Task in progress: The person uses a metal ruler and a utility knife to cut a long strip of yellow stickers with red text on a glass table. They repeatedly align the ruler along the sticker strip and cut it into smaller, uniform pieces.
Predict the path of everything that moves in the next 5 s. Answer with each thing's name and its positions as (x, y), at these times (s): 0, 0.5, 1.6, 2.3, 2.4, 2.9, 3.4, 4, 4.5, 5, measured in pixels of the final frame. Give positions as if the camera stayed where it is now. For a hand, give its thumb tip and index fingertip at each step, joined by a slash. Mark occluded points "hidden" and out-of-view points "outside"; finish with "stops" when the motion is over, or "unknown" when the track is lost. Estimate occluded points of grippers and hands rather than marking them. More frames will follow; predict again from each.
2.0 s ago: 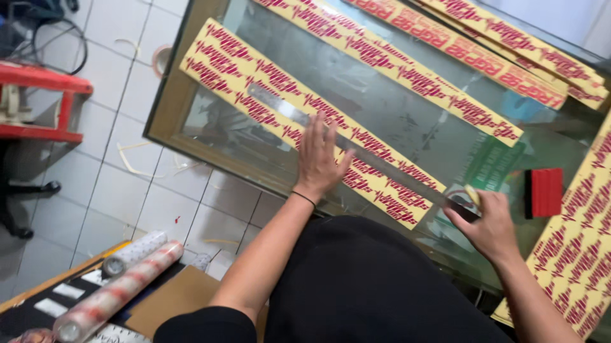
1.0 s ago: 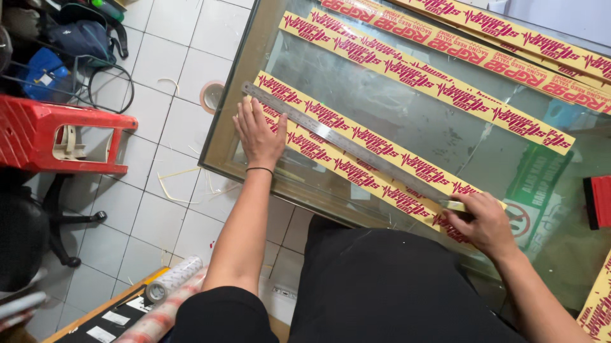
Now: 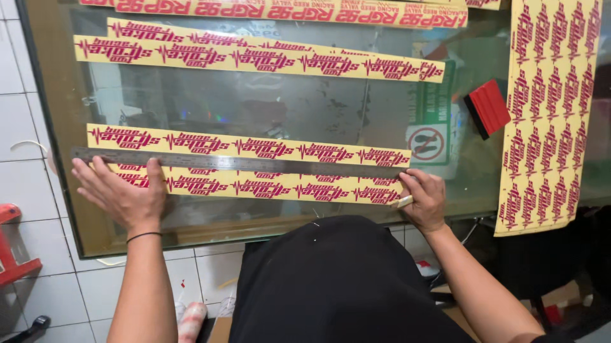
long metal ruler: (239, 164) (243, 165) (243, 164) (259, 167) (258, 167) (260, 167) (239, 166) stops

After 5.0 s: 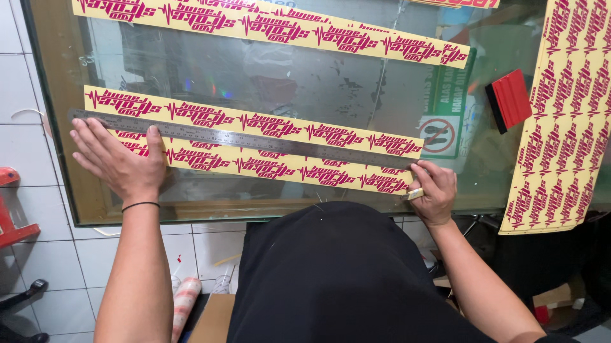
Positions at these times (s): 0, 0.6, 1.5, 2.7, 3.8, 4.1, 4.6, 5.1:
long metal ruler: (246, 141) (263, 147) (263, 146) (233, 145) (236, 141) (238, 140) (241, 148) (248, 146)
yellow utility knife: (414, 194) (413, 197) (415, 196) (117, 97) (150, 122) (197, 128) (191, 120) (194, 120)
left hand: (151, 128)/(87, 120) (152, 132)/(87, 122) (153, 132)/(88, 121) (177, 136)/(96, 122) (179, 126)/(92, 114) (179, 124)/(92, 113) (237, 148)/(175, 141) (251, 140)/(179, 136)
right hand: (417, 175)/(411, 167) (417, 175)/(411, 169) (419, 176)/(413, 169) (138, 104)/(137, 100) (166, 124)/(181, 124) (217, 131)/(230, 135) (214, 110)/(232, 112) (215, 116)/(231, 118)

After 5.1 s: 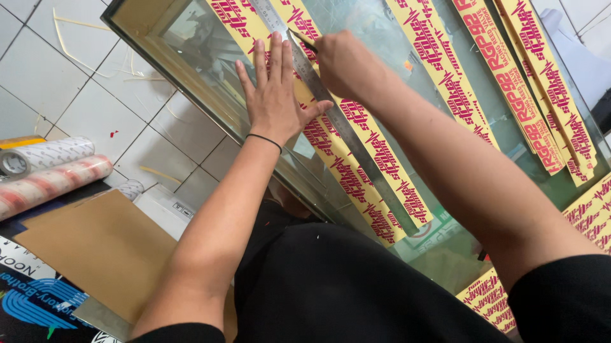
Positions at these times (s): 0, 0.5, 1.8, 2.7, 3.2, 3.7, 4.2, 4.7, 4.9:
long metal ruler: (327, 103) (333, 111) (341, 127) (343, 131) (332, 123) (315, 96) (317, 97) (320, 101) (321, 102)
yellow utility knife: (305, 41) (345, 111) (364, 143) (423, 236) (413, 202) (393, 161) (391, 157) (401, 143) (456, 119)
narrow yellow sticker strip with red text: hidden hidden hidden (362, 128) (354, 121) (336, 95) (338, 93) (345, 102) (389, 67)
left hand: (335, 101)/(285, 40) (335, 102)/(285, 40) (385, 188)/(342, 128) (379, 189)/(344, 129) (374, 193)/(345, 136) stops
right hand: (324, 55)/(332, 70) (348, 129)/(360, 138) (380, 159)/(375, 155) (432, 256)/(426, 243) (414, 216)/(421, 208) (379, 183)/(395, 174) (379, 178)/(391, 177) (386, 161)/(387, 151) (432, 137)/(437, 128)

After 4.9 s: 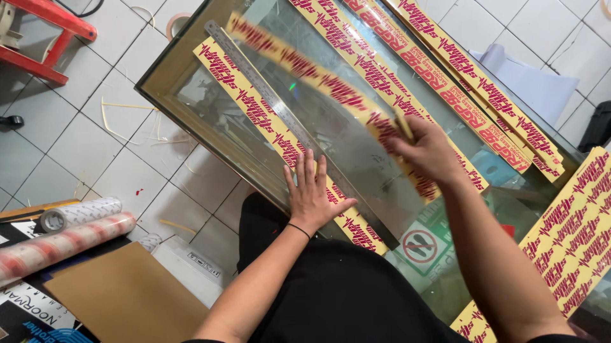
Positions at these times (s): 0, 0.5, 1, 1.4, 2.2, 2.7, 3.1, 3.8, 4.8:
long metal ruler: (299, 130) (299, 130) (303, 122) (321, 131) (318, 159) (321, 142) (313, 153) stops
yellow utility knife: (403, 125) (441, 122) (392, 215) (414, 223) (395, 267) (406, 243) (391, 261) (394, 269) (395, 267)
yellow sticker strip with red text: (284, 145) (284, 145) (294, 141) (310, 152) (315, 164) (318, 150) (319, 137) stops
narrow yellow sticker strip with red text: (346, 95) (410, 97) (402, 97) stops
left hand: (356, 205)/(323, 158) (356, 203)/(320, 155) (330, 153)/(302, 119) (276, 110)/(249, 92) (257, 81)/(234, 75) (258, 90)/(221, 55) (254, 85)/(213, 56) (241, 91)/(211, 66) (243, 89)/(208, 62)
right hand: (387, 142)/(391, 135) (432, 135)/(431, 136) (378, 231)/(395, 216) (407, 236)/(417, 229) (404, 264)/(408, 248) (410, 247)/(421, 222) (404, 250)/(404, 239) (408, 259)/(408, 244) (407, 259)/(410, 242)

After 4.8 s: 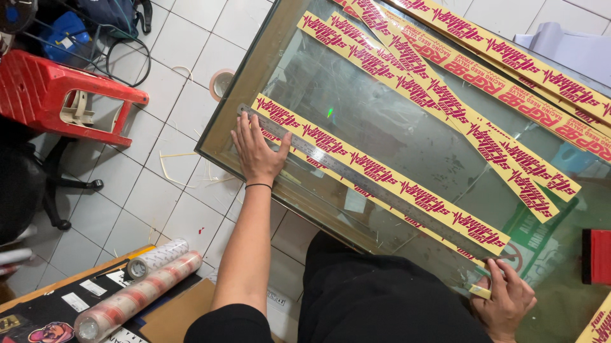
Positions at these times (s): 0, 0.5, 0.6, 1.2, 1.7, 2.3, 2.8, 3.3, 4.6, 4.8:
long metal ruler: (363, 183) (360, 182) (359, 183) (352, 176) (352, 175) (352, 175) (353, 175) (355, 179) stops
left hand: (289, 134)/(254, 116) (287, 136)/(256, 118) (290, 137)/(260, 118) (287, 134)/(256, 118) (288, 133)/(257, 118) (288, 134)/(257, 118) (289, 134)/(257, 118) (269, 132)/(241, 115) (286, 141)/(251, 120) (286, 140)/(251, 120)

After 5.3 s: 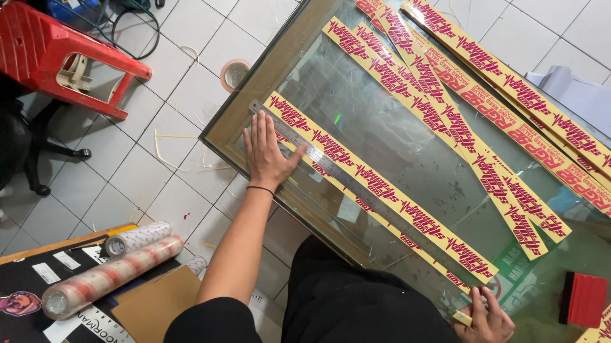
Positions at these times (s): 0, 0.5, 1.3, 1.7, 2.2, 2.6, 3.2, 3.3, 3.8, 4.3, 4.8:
long metal ruler: (361, 191) (347, 182) (339, 180) (349, 185) (345, 182) (354, 187) (360, 191) (360, 191) (369, 199) stops
yellow utility knife: (461, 317) (448, 215) (281, 113) (319, 149) (333, 155) (333, 155) (385, 199) (400, 212) (393, 206) stops
left hand: (305, 145)/(267, 115) (315, 155)/(267, 115) (317, 157)/(271, 119) (317, 154)/(268, 115) (341, 177)/(302, 153) (371, 198)/(319, 161) (371, 197)/(320, 161) (372, 198)/(320, 161) (411, 234)/(363, 199) (419, 242)/(364, 198) (420, 244)/(364, 198)
right hand: (476, 303)/(475, 290) (437, 225)/(441, 201) (290, 122)/(293, 123) (330, 162)/(339, 159) (355, 162)/(357, 166) (356, 161)/(356, 168) (399, 212)/(405, 214) (410, 223)/(419, 227) (417, 220)/(416, 218) (418, 215)/(414, 212) (416, 216)/(413, 212)

